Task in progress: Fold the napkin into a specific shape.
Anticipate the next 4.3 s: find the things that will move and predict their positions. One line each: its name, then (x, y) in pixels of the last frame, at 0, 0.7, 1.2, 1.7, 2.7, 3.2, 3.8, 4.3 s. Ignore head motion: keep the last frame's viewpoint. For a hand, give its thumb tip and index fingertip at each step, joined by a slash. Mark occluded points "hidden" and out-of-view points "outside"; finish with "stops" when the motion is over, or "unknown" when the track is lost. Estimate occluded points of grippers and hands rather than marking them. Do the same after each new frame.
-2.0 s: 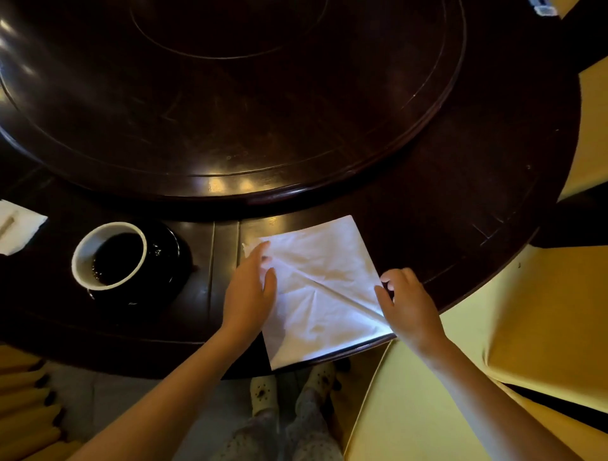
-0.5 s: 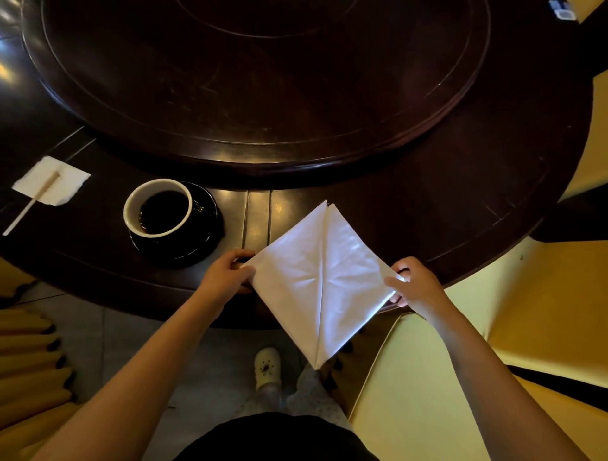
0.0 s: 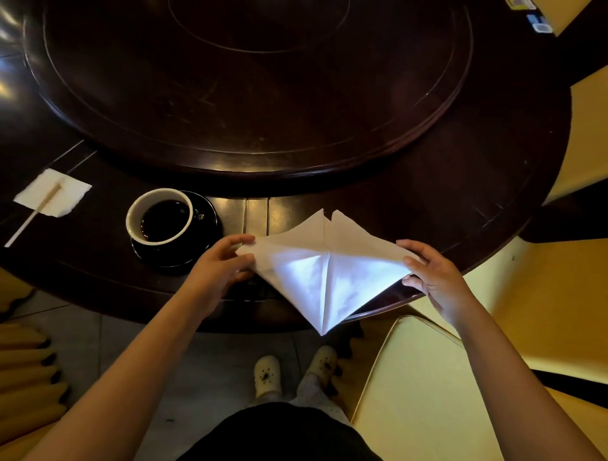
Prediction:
white cloth napkin: (325, 266) (335, 258) (326, 258) (326, 257) (321, 258) (321, 256) (319, 258) (296, 265)
left hand: (253, 258)/(257, 239) (257, 222)/(262, 214) (260, 232)/(250, 212) (313, 298)/(304, 286) (315, 295)/(303, 278) (321, 307)/(323, 296) (324, 305)/(323, 300) (289, 304)/(291, 300)
right hand: (398, 257)/(395, 242) (402, 237)/(402, 235) (385, 237)/(400, 226) (338, 300)/(343, 296) (322, 298)/(316, 301) (347, 256)/(350, 236) (379, 251)/(376, 242) (296, 262)/(289, 244)

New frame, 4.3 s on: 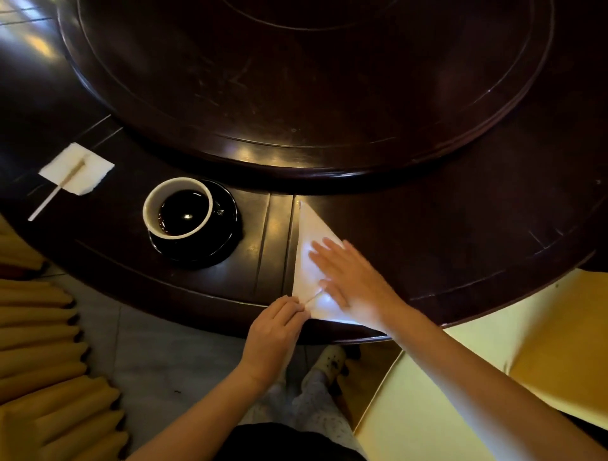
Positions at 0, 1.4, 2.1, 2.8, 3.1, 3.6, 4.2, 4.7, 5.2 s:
white cloth napkin: (317, 276) (336, 282) (335, 275) (337, 275) (337, 273) (338, 275) (337, 269) (362, 219) (369, 228)
left hand: (306, 317)/(308, 312) (309, 319)/(305, 298) (283, 314)/(295, 293) (299, 310)/(305, 290) (301, 305)/(307, 283) (303, 298)/(304, 293) (306, 279)/(306, 272) (358, 192)/(354, 187) (392, 166)/(389, 159)
right hand: (319, 275)/(313, 251) (350, 269)/(352, 271) (311, 316)/(315, 311) (311, 305)/(316, 307) (312, 302)/(316, 304) (311, 311)/(316, 306) (322, 293)/(326, 292) (385, 209)/(388, 210) (400, 195)/(385, 167)

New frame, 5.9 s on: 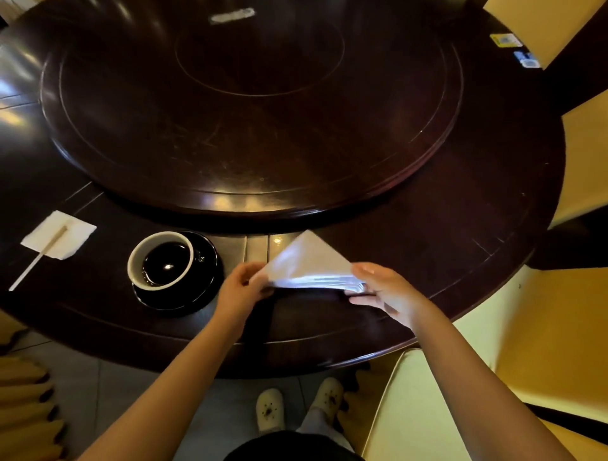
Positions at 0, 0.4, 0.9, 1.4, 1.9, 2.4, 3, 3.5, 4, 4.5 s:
white cloth napkin: (310, 265) (301, 279) (300, 279) (298, 271) (292, 273) (295, 280) (302, 280) (315, 291) (303, 281) (302, 284)
left hand: (269, 274)/(270, 267) (259, 292)/(261, 279) (254, 286)/(255, 277) (312, 317)/(319, 284) (333, 288)/(331, 287) (331, 304)/(337, 294) (285, 292)/(276, 271) (320, 266)/(314, 246) (293, 268)/(281, 252) (298, 266)/(286, 267)
right hand: (352, 269)/(343, 269) (344, 281)/(344, 279) (347, 299)/(349, 298) (354, 303)/(350, 300) (350, 303)/(352, 303) (351, 270)/(343, 254) (321, 285)/(324, 259) (327, 286)/(330, 264) (326, 286)/(328, 269) (303, 279)/(305, 286)

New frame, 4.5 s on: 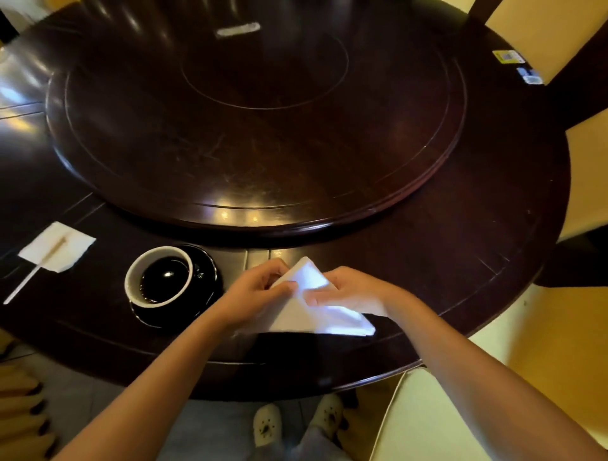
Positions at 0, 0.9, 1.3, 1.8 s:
white cloth napkin: (303, 306) (264, 291) (250, 300) (261, 298)
left hand: (299, 287)/(288, 288) (246, 339)/(239, 345) (238, 346)/(239, 340) (243, 346)/(238, 331)
right hand: (304, 300)/(307, 307) (283, 255)/(279, 255) (259, 264)/(252, 264) (303, 274)/(295, 272)

